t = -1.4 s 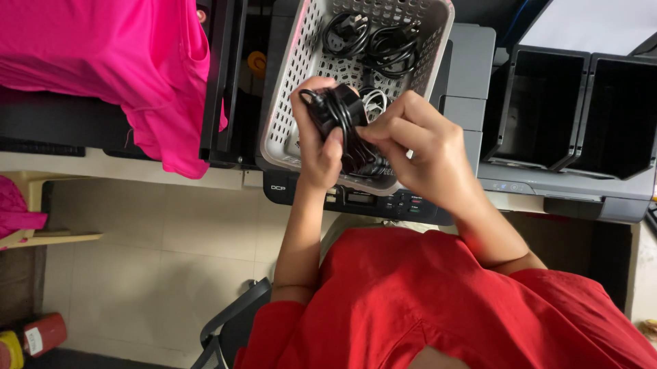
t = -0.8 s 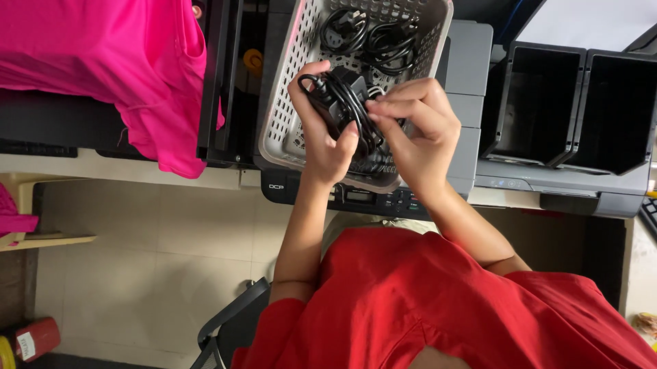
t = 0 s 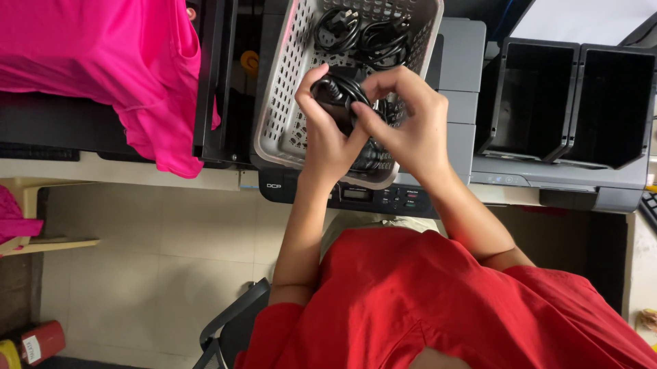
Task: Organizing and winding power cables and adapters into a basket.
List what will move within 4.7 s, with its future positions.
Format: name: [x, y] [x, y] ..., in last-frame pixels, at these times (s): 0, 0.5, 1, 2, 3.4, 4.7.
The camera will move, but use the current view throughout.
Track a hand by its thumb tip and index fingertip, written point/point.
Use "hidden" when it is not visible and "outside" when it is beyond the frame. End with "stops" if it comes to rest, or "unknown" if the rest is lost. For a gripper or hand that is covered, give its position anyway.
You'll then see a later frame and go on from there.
black power adapter with wound cable: [342, 98] [340, 95] [310, 95] [320, 70] [308, 91] [308, 91]
left hand: [369, 110]/[321, 69] [361, 103]/[316, 63] [260, 79]/[290, 48] [337, 64]/[305, 42] [423, 135]/[419, 102] [572, 124]/[557, 84]
right hand: [359, 109]/[369, 88] [365, 101]/[371, 79] [351, 145]/[357, 120] [349, 122]/[339, 99] [428, 150]/[429, 136] [564, 123]/[585, 90]

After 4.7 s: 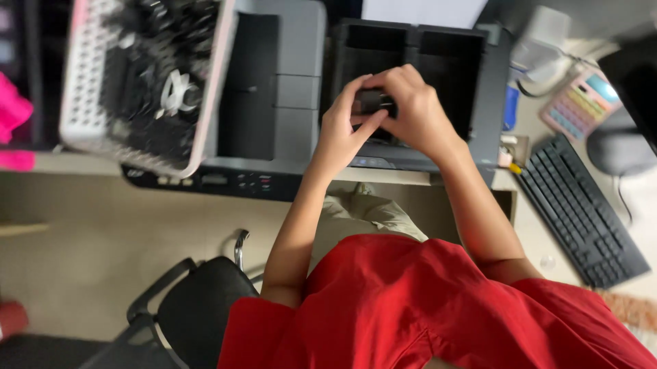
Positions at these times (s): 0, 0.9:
small black charger: [374, 103] [116, 143]
left hand: [382, 113]/[365, 74] [113, 161]/[79, 143]
right hand: [377, 112]/[378, 80] [132, 147]/[99, 134]

